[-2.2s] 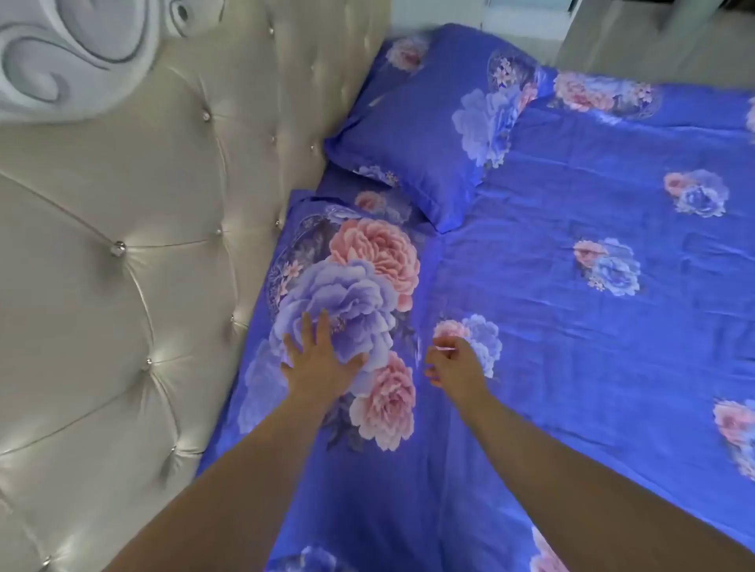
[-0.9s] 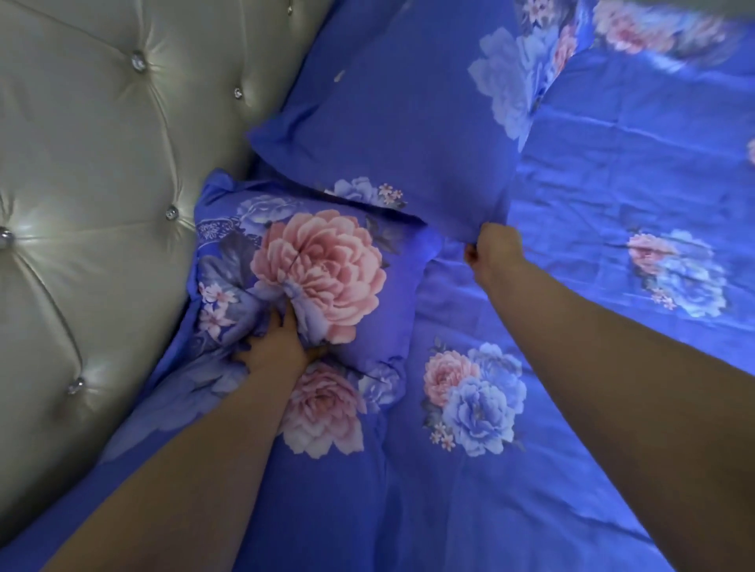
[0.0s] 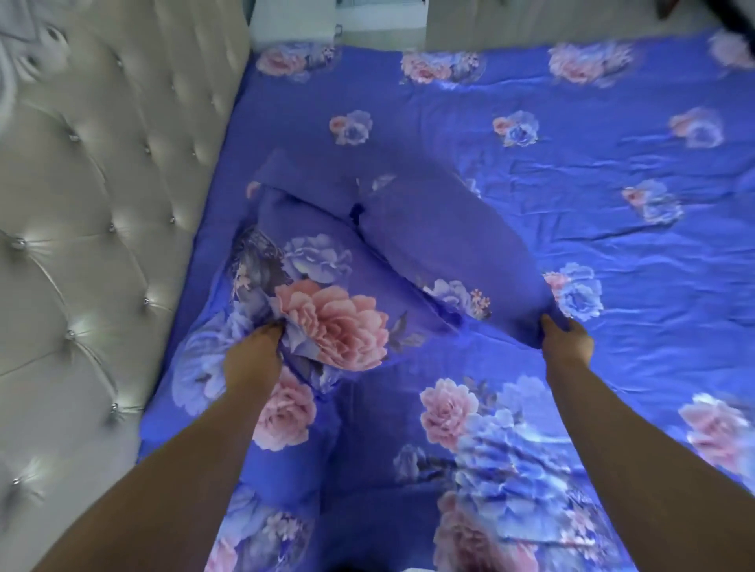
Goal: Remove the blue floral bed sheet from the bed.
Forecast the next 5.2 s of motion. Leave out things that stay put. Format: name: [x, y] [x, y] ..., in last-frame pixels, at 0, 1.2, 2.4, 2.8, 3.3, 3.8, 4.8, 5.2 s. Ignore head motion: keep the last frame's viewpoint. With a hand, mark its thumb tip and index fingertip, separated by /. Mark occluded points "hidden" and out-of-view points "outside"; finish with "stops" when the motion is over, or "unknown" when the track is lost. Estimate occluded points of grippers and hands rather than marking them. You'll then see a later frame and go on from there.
blue floral pillow: [283, 354] [547, 432] [659, 289] [600, 278] [683, 263] outside outside outside
blue floral pillow: [442, 242] outside outside outside outside outside stops
left hand: [275, 346]/[282, 325] [663, 506]/[638, 490] outside outside outside outside outside outside
right hand: [544, 317]/[544, 321] outside outside outside outside outside outside outside

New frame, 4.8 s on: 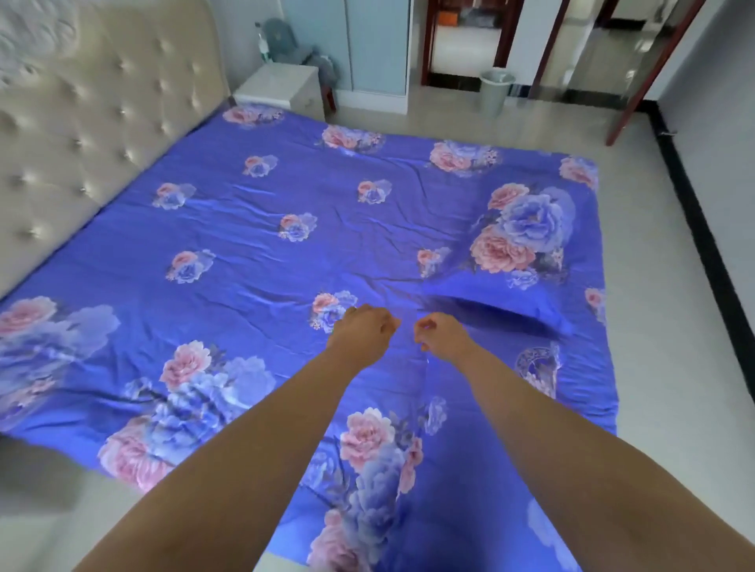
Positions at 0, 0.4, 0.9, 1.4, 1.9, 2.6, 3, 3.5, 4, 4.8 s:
blue floral bed sheet: [319, 265] [319, 265] [319, 265] [319, 265] [319, 265] [59, 318] [53, 319] [56, 324] [16, 327] [52, 313]
left hand: [394, 319]/[384, 327] [126, 414]/[139, 412] outside outside outside outside outside outside outside outside
right hand: [422, 339]/[420, 340] [171, 394]/[159, 402] [12, 398]/outside outside outside outside/[2, 380] outside outside outside [25, 349]/[34, 357]

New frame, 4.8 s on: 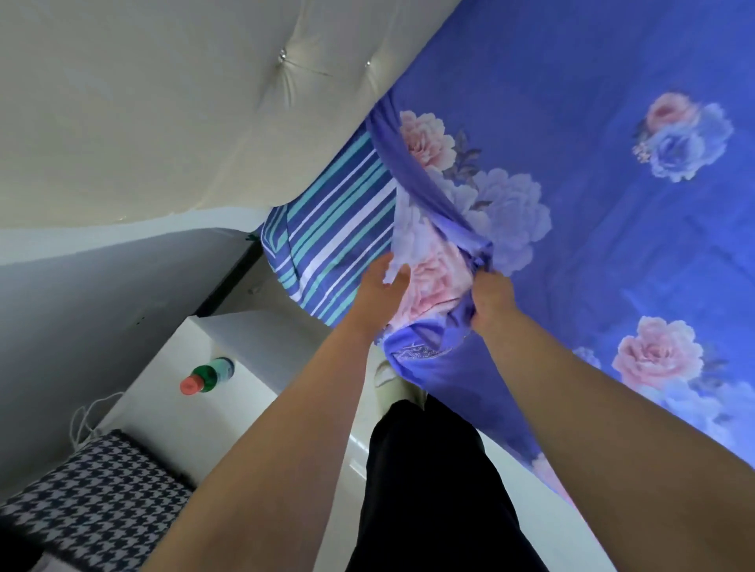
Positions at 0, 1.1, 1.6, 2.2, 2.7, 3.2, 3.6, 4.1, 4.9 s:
blue floral bed sheet: [602, 248] outside [748, 194] [748, 194] [748, 194] outside outside outside outside
left hand: [408, 266]/[396, 255] outside outside outside outside outside outside outside unknown
right hand: [476, 266]/[468, 273] outside outside outside outside outside outside outside outside

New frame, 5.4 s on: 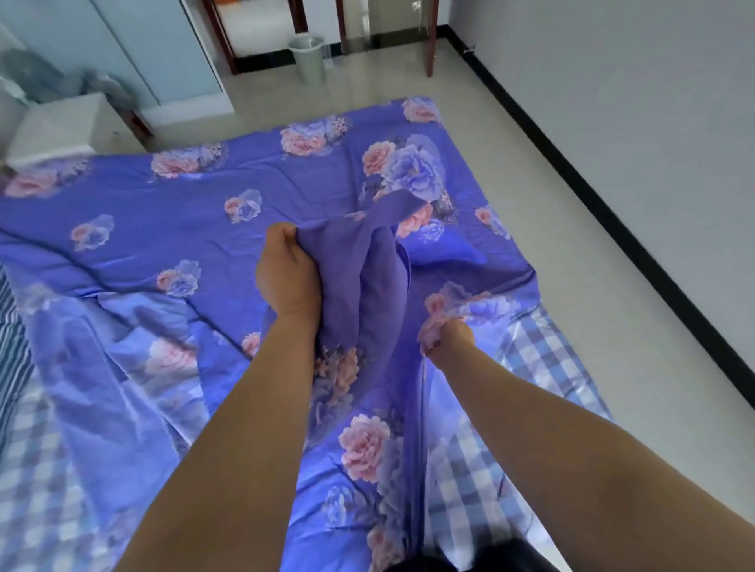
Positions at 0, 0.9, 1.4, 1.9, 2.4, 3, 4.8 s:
blue floral pillow: [348, 301] [460, 346] [478, 384] [447, 352] stops
blue floral bed sheet: [189, 295] [218, 295] [218, 295] [218, 295] [218, 295] [218, 295] [345, 100]
left hand: [281, 235]/[285, 233] [473, 299]/[472, 304] [629, 387]/[615, 385] [703, 305]/[701, 316] [675, 177]/[688, 177] [583, 101]/[594, 96] [406, 82]/[407, 86]
right hand: [435, 321]/[412, 315] [601, 321]/[574, 340] [722, 380]/[714, 395] outside [729, 163]/[721, 174] [622, 62]/[620, 66] [421, 98]/[420, 93]

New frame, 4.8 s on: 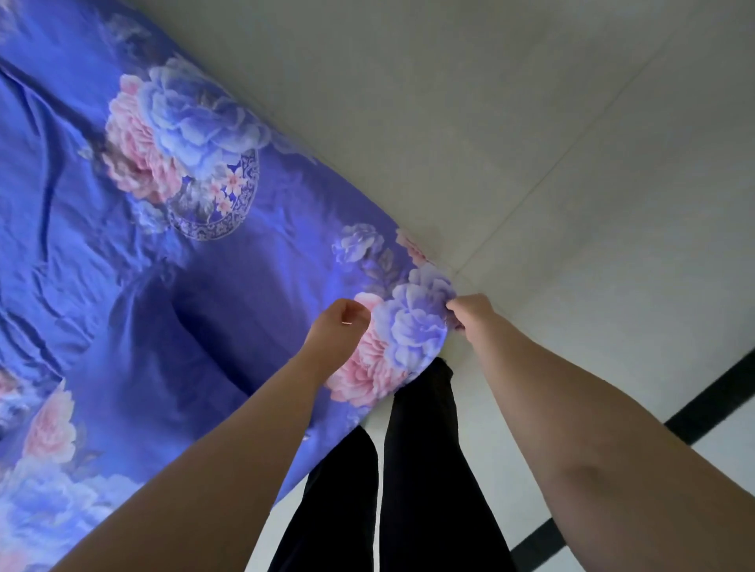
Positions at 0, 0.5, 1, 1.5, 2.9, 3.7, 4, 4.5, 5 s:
blue floral pillow: [94, 454] [94, 454] [94, 454] [94, 454] outside [147, 416] [197, 377] [197, 377] hidden
blue floral bed sheet: [153, 224] [130, 223] [61, 231] outside [23, 214] stops
left hand: [364, 312]/[363, 313] [393, 300]/[361, 275] [339, 347]/[329, 335] [222, 407]/[140, 414] outside [249, 283]/[234, 270] [274, 143]/[268, 123] outside outside
right hand: [447, 307]/[448, 307] [417, 313]/[408, 315] [498, 238]/[496, 249] [304, 331]/[324, 330] outside [346, 188]/[385, 177] outside/[380, 6] outside outside

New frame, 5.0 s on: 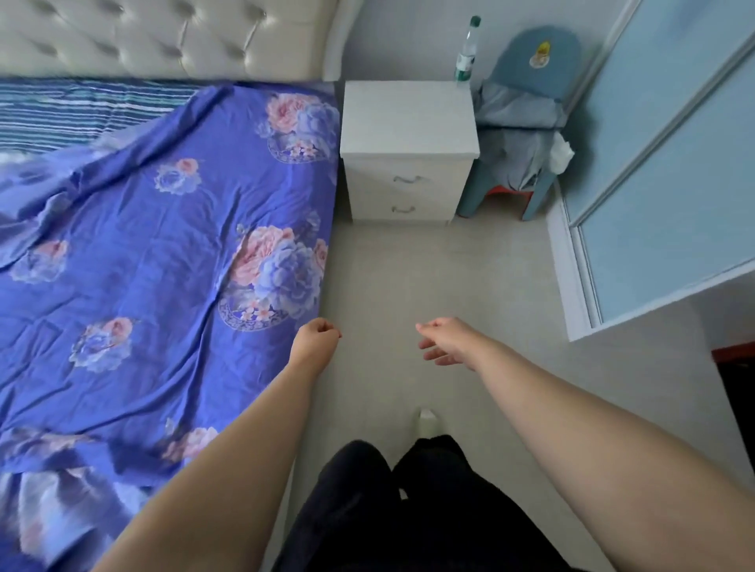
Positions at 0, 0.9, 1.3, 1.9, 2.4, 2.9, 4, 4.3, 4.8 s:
blue floral bed sheet: [136, 295] [136, 295] [136, 295] [136, 295] [206, 131] [212, 98] [213, 82] [191, 86] [116, 159]
left hand: [330, 338]/[339, 338] [272, 116]/[277, 109] [276, 90]/[280, 84] [286, 95]/[291, 91] [273, 95]/[280, 92] [277, 90]/[282, 85] [289, 82]/[292, 87] [283, 90]/[275, 99] [243, 152]/[251, 157]
right hand: [417, 325]/[418, 333] [326, 87]/[327, 91] [319, 61]/[320, 68] [319, 87]/[328, 96] [327, 94]/[333, 106] [316, 90]/[311, 101] [310, 72]/[312, 70] [281, 87]/[281, 94] [270, 158]/[271, 154]

